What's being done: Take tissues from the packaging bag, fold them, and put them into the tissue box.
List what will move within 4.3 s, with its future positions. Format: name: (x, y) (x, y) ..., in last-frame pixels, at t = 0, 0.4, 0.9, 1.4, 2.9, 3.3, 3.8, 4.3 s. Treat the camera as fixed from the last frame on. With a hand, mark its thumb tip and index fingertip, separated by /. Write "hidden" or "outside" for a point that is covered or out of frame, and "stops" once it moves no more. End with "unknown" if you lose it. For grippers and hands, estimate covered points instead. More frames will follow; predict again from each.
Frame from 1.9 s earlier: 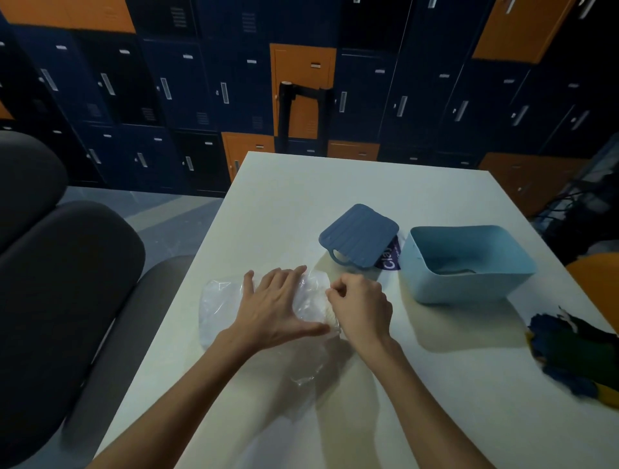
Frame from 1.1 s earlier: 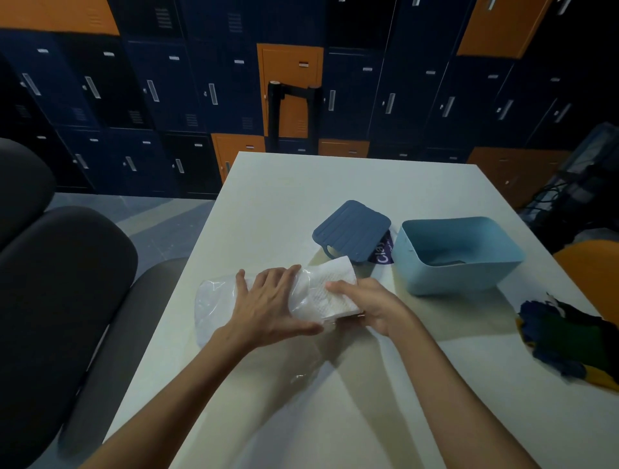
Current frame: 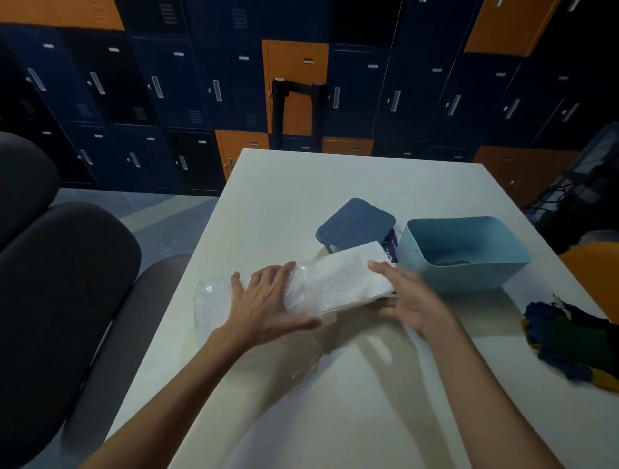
stack of white tissues: (339, 280) (339, 277) (391, 235) (405, 251) (446, 275) (473, 295) (460, 314) (504, 258)
left hand: (322, 317)/(293, 261) (322, 313)/(290, 259) (346, 248)/(316, 200) (392, 260)/(388, 239) (430, 259)/(434, 252) (422, 269)/(418, 262) (409, 290)/(415, 277) (435, 245)/(433, 227)
right hand: (364, 269)/(364, 270) (337, 286)/(340, 292) (402, 226)/(406, 216) (405, 258)/(412, 240) (462, 256)/(473, 213) (521, 298)/(525, 286) (504, 334)/(510, 313) (564, 269)/(568, 254)

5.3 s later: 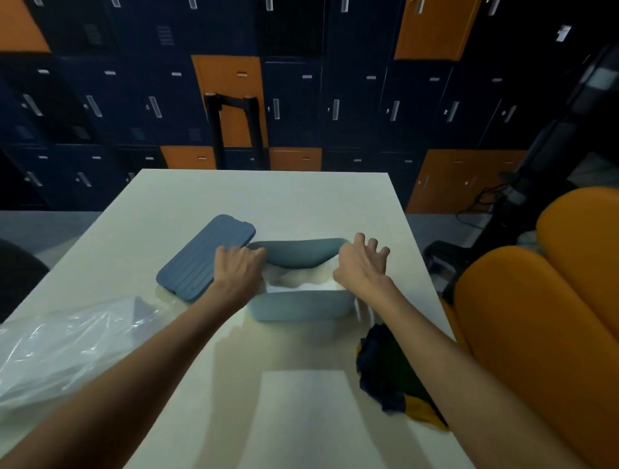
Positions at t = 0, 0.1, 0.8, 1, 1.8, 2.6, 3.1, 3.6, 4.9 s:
clear plastic tissue packaging bag: (68, 346) (68, 346) (68, 346) (68, 346) (68, 346) (50, 345) (40, 344) (22, 349) (7, 362)
stack of white tissues: hidden hidden hidden hidden hidden (95, 327) (106, 318) (118, 318) (255, 363)
left hand: (256, 267)/(256, 261) (256, 270)/(257, 266) (261, 254)/(261, 255) (237, 236)/(238, 233) (100, 389)/(120, 288) (105, 360)/(125, 291) (108, 356)/(122, 287) (99, 361)/(114, 288) (225, 347)/(228, 335)
right hand: (349, 268)/(348, 260) (350, 273)/(349, 261) (346, 241)/(342, 237) (292, 209)/(291, 208) (135, 314)/(134, 319) (118, 318)/(137, 313) (142, 300)/(153, 300) (151, 307)/(163, 304) (318, 371)/(321, 352)

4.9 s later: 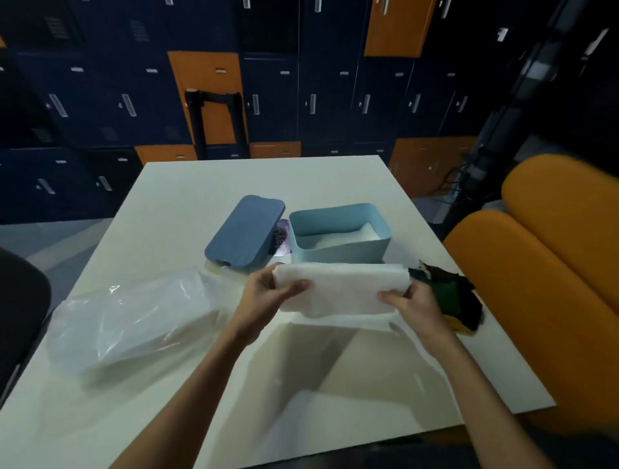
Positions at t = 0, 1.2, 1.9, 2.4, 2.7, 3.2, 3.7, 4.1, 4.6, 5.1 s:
clear plastic tissue packaging bag: (135, 319) (135, 319) (135, 319) (135, 319) (135, 319) (135, 319) (135, 319) (117, 316) stops
stack of white tissues: (341, 288) (332, 287) (347, 221) (342, 234) (341, 235) (335, 236) stops
left hand: (307, 285)/(304, 278) (290, 296)/(292, 283) (308, 220)/(301, 219) (295, 237)/(294, 228) (299, 242)/(299, 230) (275, 198)/(270, 190) (202, 281)/(181, 245) (196, 330)/(177, 266) (192, 325)/(179, 266) (189, 323)/(173, 264)
right hand: (380, 296)/(382, 281) (374, 294)/(371, 279) (385, 210)/(391, 216) (380, 226)/(379, 221) (379, 228)/(378, 222) (341, 184)/(340, 187) (218, 246)/(210, 250) (194, 290)/(206, 294) (202, 281)/(214, 283) (213, 281)/(220, 276)

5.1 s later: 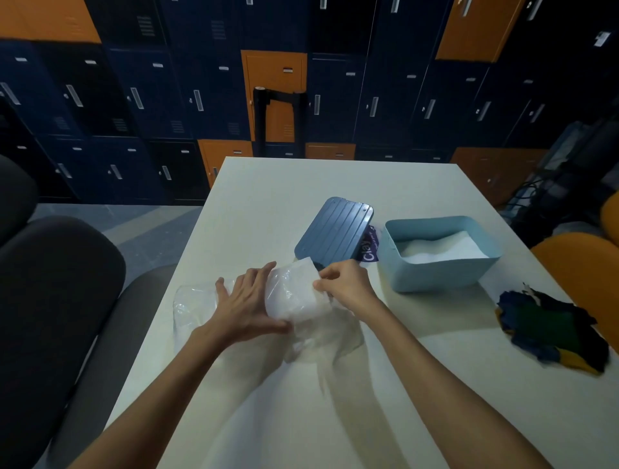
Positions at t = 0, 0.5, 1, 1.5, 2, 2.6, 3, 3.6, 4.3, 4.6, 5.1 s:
clear plastic tissue packaging bag: (242, 311) (244, 311) (237, 310) (232, 313) stops
stack of white tissues: (297, 290) (294, 294) (305, 284) (319, 271) (390, 240) (431, 305) (426, 304) (423, 309) (421, 305) (420, 299) (459, 223)
left hand: (293, 324)/(273, 261) (301, 327)/(280, 257) (291, 322)/(274, 260) (283, 326)/(266, 264) (375, 255)/(363, 197) (401, 294)/(395, 281) (385, 292)/(379, 269) (392, 329)/(383, 279) (389, 306)/(381, 293) (384, 306)/(378, 282) (427, 231)/(398, 200)
right hand: (313, 283)/(318, 278) (303, 278)/(310, 279) (317, 273)/(322, 276) (351, 252)/(349, 250) (411, 230)/(404, 213) (465, 324)/(473, 304) (465, 316)/(473, 297) (461, 319)/(468, 301) (464, 319)/(466, 298) (466, 314)/(466, 295) (504, 216)/(506, 210)

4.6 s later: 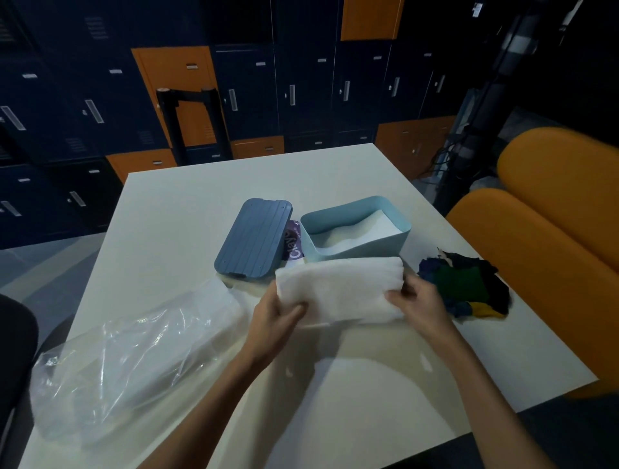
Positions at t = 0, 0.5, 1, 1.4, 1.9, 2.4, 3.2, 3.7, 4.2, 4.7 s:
stack of white tissues: (339, 290) (364, 207) (361, 224) (362, 231) (354, 235) (355, 234) stops
stack of white tissues: hidden hidden hidden hidden hidden hidden hidden (208, 314) (220, 292) (224, 290)
left hand: (306, 305)/(298, 281) (336, 220)/(304, 194) (324, 244)/(313, 222) (319, 244)/(310, 224) (309, 234)/(315, 235) (311, 223)/(311, 225) (225, 324)/(193, 264) (225, 341)/(184, 286) (219, 343)/(187, 289) (218, 346)/(186, 290)
right hand: (386, 293)/(382, 275) (403, 192)/(406, 186) (399, 205)/(396, 207) (398, 216)/(397, 213) (390, 224)/(385, 230) (374, 218)/(370, 213) (232, 265)/(234, 274) (216, 302)/(228, 298) (242, 270)/(244, 270) (239, 275)/(247, 271)

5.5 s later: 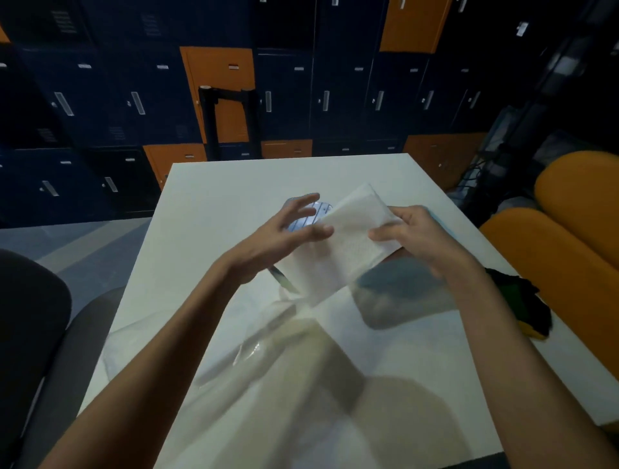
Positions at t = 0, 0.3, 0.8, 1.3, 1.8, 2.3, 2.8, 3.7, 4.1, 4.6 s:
clear plastic tissue packaging bag: (203, 343) (203, 343) (203, 343) (203, 343) (203, 343) (203, 343) (203, 343) (203, 343) (203, 343) (186, 353)
stack of white tissues: (340, 246) (401, 237) (396, 296) (396, 296) (413, 205) (403, 233) (394, 235) (405, 231) stops
left hand: (333, 225)/(321, 191) (358, 255)/(353, 250) (365, 302)/(355, 280) (352, 308)/(354, 296) (369, 221)/(345, 191) (357, 243)/(348, 211) (351, 240)/(352, 239) (369, 205)/(360, 190) (291, 243)/(269, 218) (256, 331)/(232, 289)
right hand: (368, 229)/(365, 216) (431, 233)/(427, 215) (429, 305)/(430, 283) (430, 304)/(429, 285) (451, 202)/(452, 192) (439, 219)/(437, 218) (429, 223)/(401, 206) (411, 211)/(404, 205) (332, 216)/(323, 216) (269, 293)/(282, 293)

